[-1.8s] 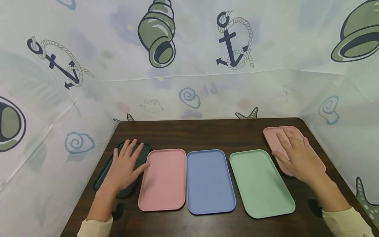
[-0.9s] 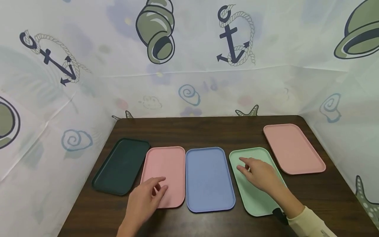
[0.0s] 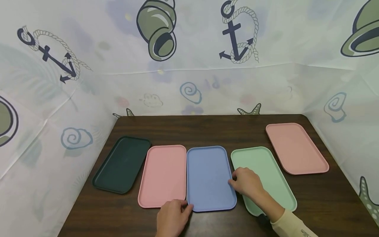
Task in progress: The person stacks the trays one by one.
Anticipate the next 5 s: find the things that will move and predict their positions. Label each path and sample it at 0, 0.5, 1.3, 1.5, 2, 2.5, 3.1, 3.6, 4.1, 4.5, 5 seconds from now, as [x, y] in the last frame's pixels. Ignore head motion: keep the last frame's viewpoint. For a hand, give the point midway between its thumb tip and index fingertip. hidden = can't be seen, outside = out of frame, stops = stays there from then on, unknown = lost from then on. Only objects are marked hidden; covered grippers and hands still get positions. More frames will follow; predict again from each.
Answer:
blue tray: [210, 178] [211, 175] [210, 156] [210, 152] [210, 149] [211, 151] [219, 154] stops
light green tray: [262, 180] [262, 180] [262, 180] [262, 180] [262, 180] [262, 180] [262, 180] [262, 180] [263, 181] [260, 181] [254, 179]
left hand: [186, 205] [186, 199] [186, 177] [186, 172] [186, 170] [186, 171] [206, 186] [236, 203] [241, 203] [238, 200] [227, 196]
right hand: [226, 181] [228, 180] [226, 161] [225, 157] [222, 156] [220, 157] [249, 165] [288, 189] [285, 195] [283, 200] [272, 205]

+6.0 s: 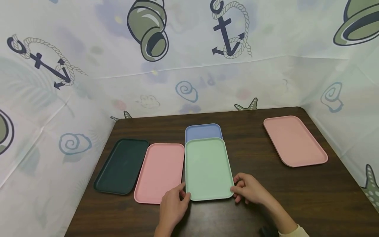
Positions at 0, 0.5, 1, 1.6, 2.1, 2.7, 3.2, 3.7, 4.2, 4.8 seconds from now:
light green tray: [208, 169] [206, 161] [205, 154] [208, 149] [208, 147] [207, 144] [199, 145] stops
left hand: [183, 188] [182, 177] [182, 172] [183, 167] [183, 167] [183, 168] [146, 183] [130, 197] [131, 194] [134, 200]
right hand: [226, 185] [224, 175] [223, 168] [222, 163] [222, 160] [222, 159] [202, 174] [174, 187] [172, 184] [175, 184]

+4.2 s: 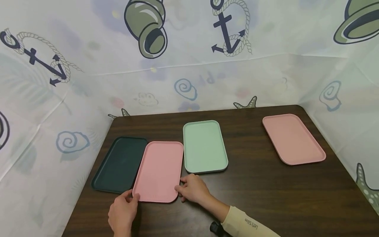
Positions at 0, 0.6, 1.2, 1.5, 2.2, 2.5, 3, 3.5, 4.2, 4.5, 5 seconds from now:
pink tray: [159, 171] [159, 176] [161, 173] [175, 166] [203, 169] [205, 166] [206, 160] [205, 152] [204, 146] stops
left hand: [129, 193] [132, 199] [138, 198] [152, 191] [179, 194] [182, 189] [183, 179] [182, 170] [181, 162] stops
right hand: [172, 183] [174, 183] [178, 178] [193, 174] [221, 179] [223, 176] [222, 169] [222, 161] [220, 154] stops

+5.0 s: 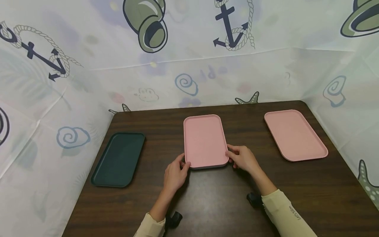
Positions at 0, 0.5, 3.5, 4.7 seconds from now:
pink tray: [296, 135] [296, 135] [295, 136] [259, 149]
left hand: [182, 158] [183, 160] [276, 151] [235, 167]
right hand: [221, 148] [224, 151] [317, 154] [283, 172]

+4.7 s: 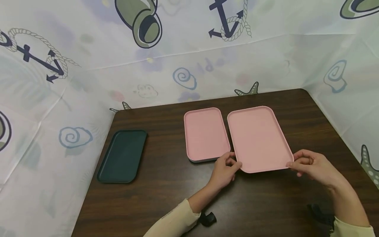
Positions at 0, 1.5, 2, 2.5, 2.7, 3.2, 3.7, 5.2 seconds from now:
pink tray: [259, 139] [208, 149] [206, 142] [205, 136] [205, 135] [206, 132] stops
left hand: [236, 159] [185, 168] [183, 160] [182, 154] [182, 151] [183, 147] [183, 147] [134, 172]
right hand: [285, 161] [229, 172] [226, 164] [224, 156] [224, 155] [223, 150] [224, 150] [190, 166]

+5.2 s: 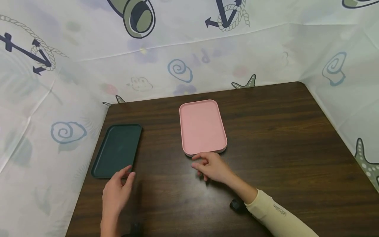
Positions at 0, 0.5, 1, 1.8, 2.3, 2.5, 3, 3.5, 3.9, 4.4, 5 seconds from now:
dark green tray: [117, 151] [117, 151] [118, 151] [122, 154] [129, 156] [130, 157] [132, 158] [131, 149] [148, 140] [175, 132] [200, 140]
left hand: [129, 168] [88, 174] [87, 170] [94, 176] [105, 181] [110, 184] [116, 186] [116, 181] [133, 170] [155, 163] [175, 166]
right hand: [187, 162] [163, 171] [149, 173] [145, 172] [148, 168] [149, 165] [151, 161] [156, 156] [175, 151] [200, 150] [219, 160]

